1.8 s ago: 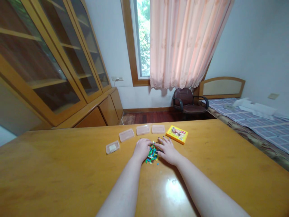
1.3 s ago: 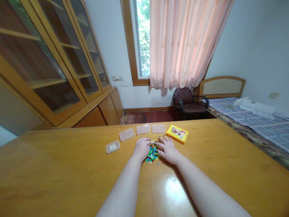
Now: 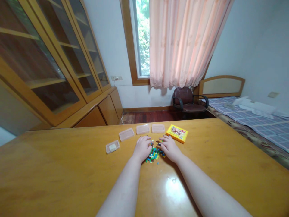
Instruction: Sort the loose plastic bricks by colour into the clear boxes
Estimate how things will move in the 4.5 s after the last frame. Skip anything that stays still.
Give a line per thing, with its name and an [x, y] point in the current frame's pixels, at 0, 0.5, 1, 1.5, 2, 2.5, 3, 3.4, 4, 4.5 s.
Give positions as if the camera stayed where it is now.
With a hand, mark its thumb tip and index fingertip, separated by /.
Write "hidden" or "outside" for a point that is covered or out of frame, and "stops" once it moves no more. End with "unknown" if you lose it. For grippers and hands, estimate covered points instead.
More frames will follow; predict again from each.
left hand: [150, 146]/[154, 144] [151, 147]/[155, 149] [152, 148]/[156, 144] [152, 149]/[157, 149] [149, 145]/[153, 147] [150, 146]/[154, 149] [151, 147]/[156, 148] [152, 148]/[157, 145] [155, 147]/[156, 140] [152, 147]/[156, 144]
right hand: [160, 145]/[157, 146] [160, 144]/[158, 145] [160, 144]/[157, 145] [163, 140]/[162, 143] [158, 147]/[155, 149] [159, 146]/[157, 148] [160, 144]/[158, 144] [160, 144]/[158, 144] [159, 146]/[157, 148] [174, 134]/[169, 137]

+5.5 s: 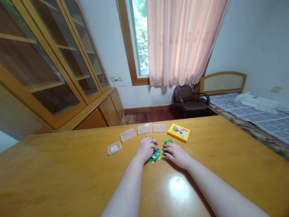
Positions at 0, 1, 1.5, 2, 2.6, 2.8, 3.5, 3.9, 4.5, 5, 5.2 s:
left hand: [153, 147]/[158, 150] [153, 147]/[158, 152] [153, 147]/[159, 149] [153, 148]/[160, 150] [156, 151]/[161, 151] [156, 151]/[159, 150] [157, 151]/[159, 150] [158, 151]/[160, 151] [159, 152]/[160, 151] [160, 152]/[159, 151] [158, 148]/[159, 148]
right hand: [164, 154]/[160, 152] [162, 161]/[159, 151] [165, 152]/[163, 149] [164, 156]/[161, 149] [163, 158]/[161, 152] [163, 160]/[160, 152] [162, 161]/[160, 151] [163, 159]/[160, 150] [165, 153]/[163, 150] stops

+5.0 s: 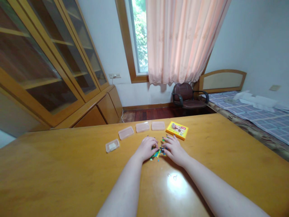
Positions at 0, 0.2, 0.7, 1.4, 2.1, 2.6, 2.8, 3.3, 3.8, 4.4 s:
left hand: [158, 149]/[158, 149] [157, 146]/[157, 146] [154, 147]/[155, 145] [158, 145]/[158, 145] [161, 147]/[163, 146] [156, 145]/[157, 143] [154, 144]/[156, 143] [155, 147]/[160, 148] [154, 148]/[160, 149] [153, 147]/[156, 150]
right hand: [163, 150]/[161, 148] [164, 149]/[162, 147] [164, 148]/[162, 146] [164, 147]/[161, 146] [162, 146]/[161, 149] [167, 141]/[166, 143] [168, 141]/[166, 142] [164, 149]/[161, 146] [165, 146]/[162, 147] [163, 150]/[159, 148]

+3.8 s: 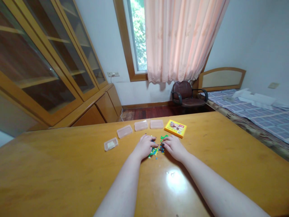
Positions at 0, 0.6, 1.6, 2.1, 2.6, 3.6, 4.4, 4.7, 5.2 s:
left hand: [152, 146]/[159, 147] [152, 145]/[155, 148] [148, 142]/[151, 144] [152, 146]/[158, 142] [153, 144]/[156, 147] [148, 142]/[153, 140] [141, 141]/[143, 140] [142, 143]/[143, 144] [144, 142]/[144, 143]
right hand: [163, 144]/[161, 145] [161, 148]/[157, 146] [163, 144]/[162, 145] [162, 147]/[159, 145] [160, 150]/[157, 146] [160, 150]/[158, 144] [162, 146]/[161, 141] stops

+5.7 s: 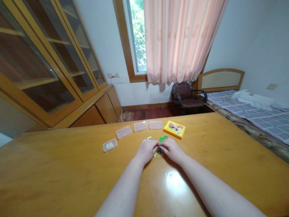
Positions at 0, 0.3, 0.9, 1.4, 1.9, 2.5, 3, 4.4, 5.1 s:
small bunch of green bricks: [163, 139] [163, 139] [163, 139] [166, 138] [168, 137] stops
left hand: [158, 147]/[160, 147] [150, 142]/[152, 140] [143, 138]/[146, 137] [144, 138]/[147, 137] [145, 138]/[147, 137] [145, 137]/[147, 136] [145, 137]/[147, 136] [151, 146]/[157, 147] [151, 147]/[157, 150]
right hand: [160, 147]/[157, 146] [164, 142]/[163, 143] [158, 152]/[156, 142] [163, 143]/[162, 134] [168, 138]/[161, 137] [161, 133]/[160, 140] [178, 130]/[173, 137] [162, 148]/[160, 148] [161, 151]/[157, 151]

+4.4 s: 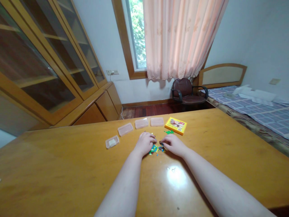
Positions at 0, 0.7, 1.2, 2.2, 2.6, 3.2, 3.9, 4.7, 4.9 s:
right hand: [164, 144]/[161, 144] [163, 147]/[159, 147] [162, 149]/[159, 148] [162, 142]/[161, 141] [162, 143]/[159, 141] [161, 153]/[159, 153] [161, 146]/[159, 143] [161, 151]/[159, 151] [161, 152]/[159, 152]

